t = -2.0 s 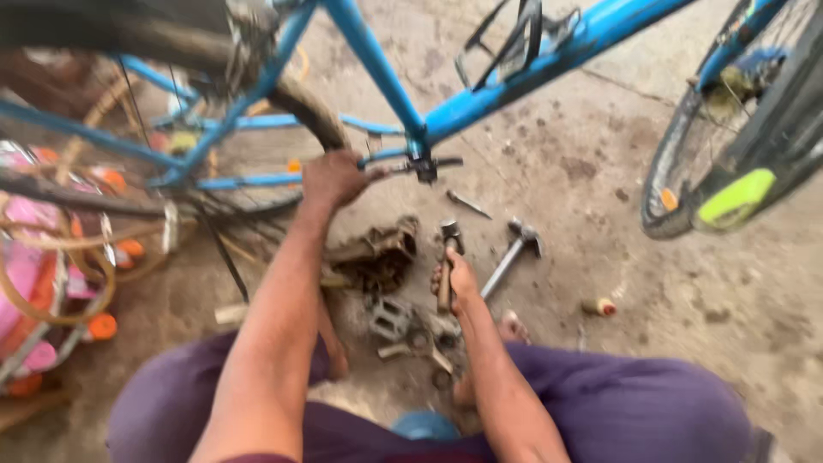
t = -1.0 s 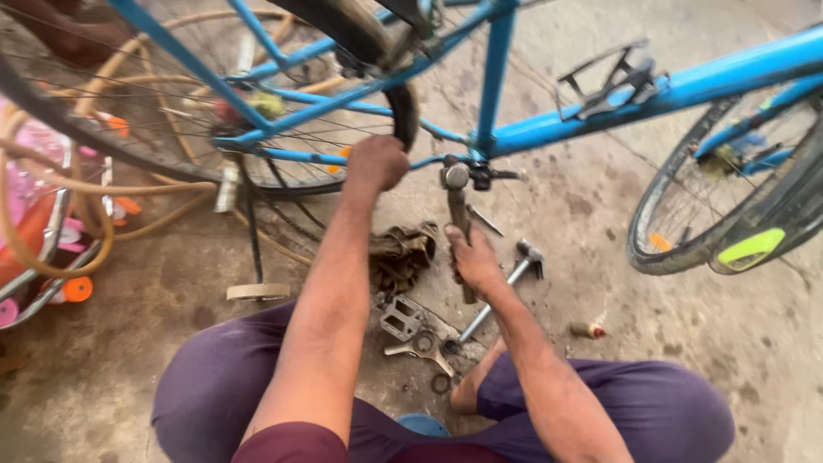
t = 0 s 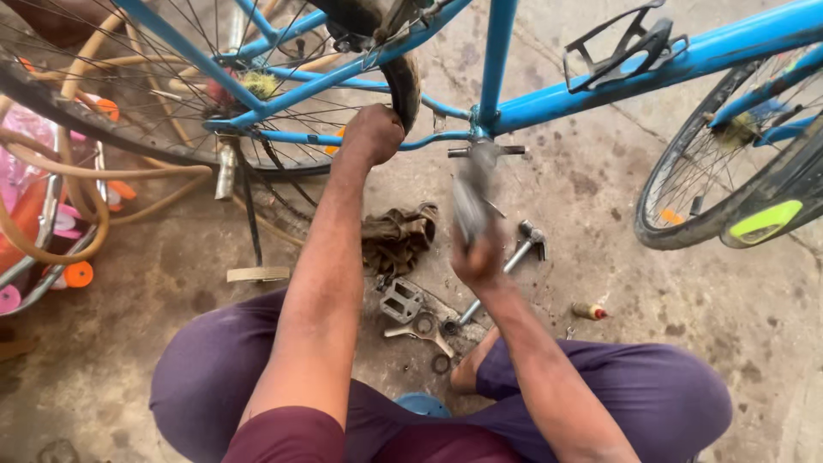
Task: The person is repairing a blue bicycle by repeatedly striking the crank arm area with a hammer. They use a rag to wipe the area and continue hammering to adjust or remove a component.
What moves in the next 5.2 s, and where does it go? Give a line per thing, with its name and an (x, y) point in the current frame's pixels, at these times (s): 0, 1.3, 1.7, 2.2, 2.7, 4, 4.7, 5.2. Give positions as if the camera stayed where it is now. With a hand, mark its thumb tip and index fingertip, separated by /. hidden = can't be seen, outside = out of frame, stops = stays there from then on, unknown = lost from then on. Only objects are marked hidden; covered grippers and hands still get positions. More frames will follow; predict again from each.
wooden-handled hammer: (473, 195) (470, 212) (535, 230) (504, 214) (479, 207) (549, 214) (570, 234) (539, 212)
blue bicycle: (496, 118) (499, 106) (503, 109) (482, 114) (479, 112) (483, 122) (484, 128) (478, 127)
left hand: (395, 127)/(395, 130) (478, 71)/(460, 40) (505, 17)/(498, 26) (473, 29)/(469, 28) (468, 43)/(467, 38) (471, 54)/(473, 44) (481, 61)/(481, 54) (474, 60)/(474, 52)
right hand: (455, 212)/(469, 190) (458, 228)/(457, 214) (537, 223)/(528, 225) (494, 228)/(493, 223) (460, 230)/(460, 224) (548, 223)/(542, 216) (563, 227)/(562, 238) (522, 224)/(521, 221)

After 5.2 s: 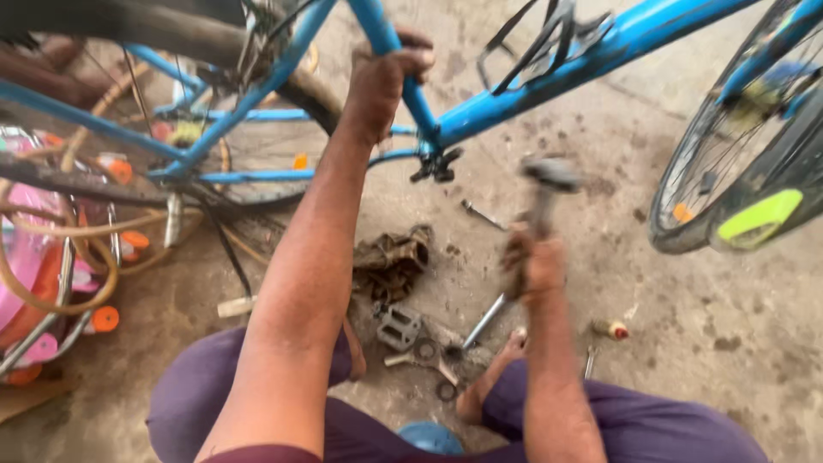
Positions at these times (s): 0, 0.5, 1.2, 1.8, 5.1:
wooden-handled hammer: (541, 212) (486, 212) (548, 210) (577, 227) (562, 246)
right hand: (522, 228)/(523, 224) (465, 243)/(471, 228) (535, 232)/(535, 222) (563, 221)/(565, 232) (584, 230)/(570, 228)

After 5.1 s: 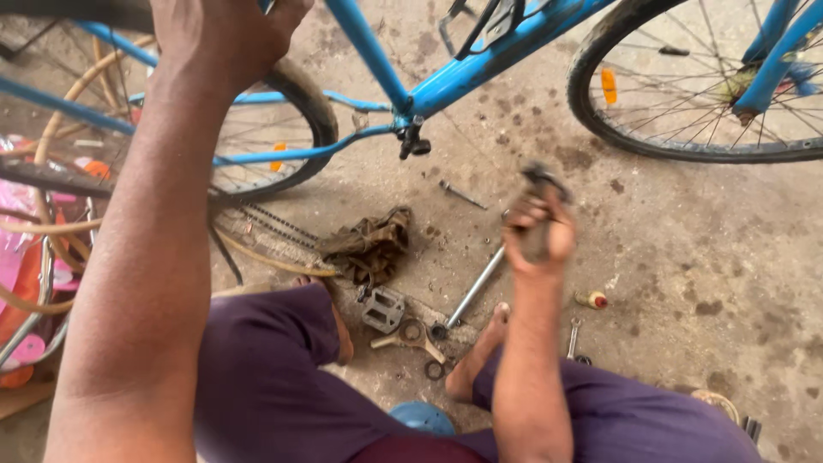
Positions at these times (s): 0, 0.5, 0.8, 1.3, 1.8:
wooden-handled hammer: (539, 212) (435, 188) (618, 184) (471, 174) (488, 184)
right hand: (560, 195)/(546, 194) (445, 193)/(437, 194) (648, 234)/(610, 195) (478, 191)/(461, 192) (468, 179)/(468, 182)

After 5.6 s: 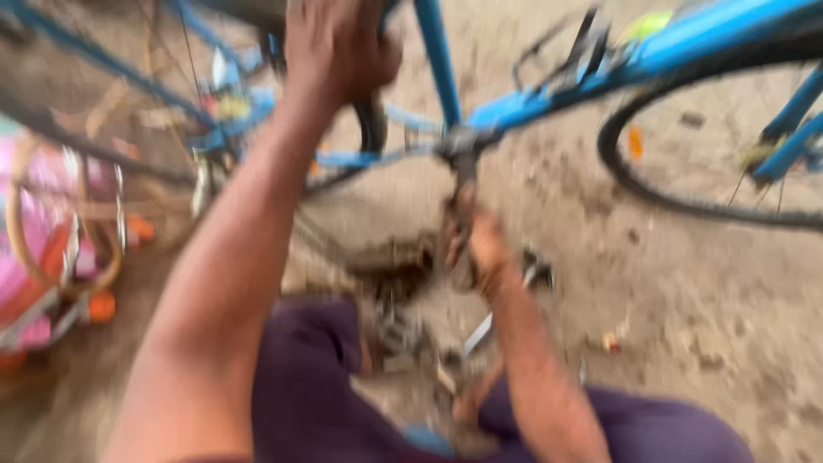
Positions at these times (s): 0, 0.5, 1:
wooden-handled hammer: (464, 195) (445, 194) (424, 262)
right hand: (458, 192)/(445, 210) (427, 203)/(428, 205) (407, 276)/(416, 275)

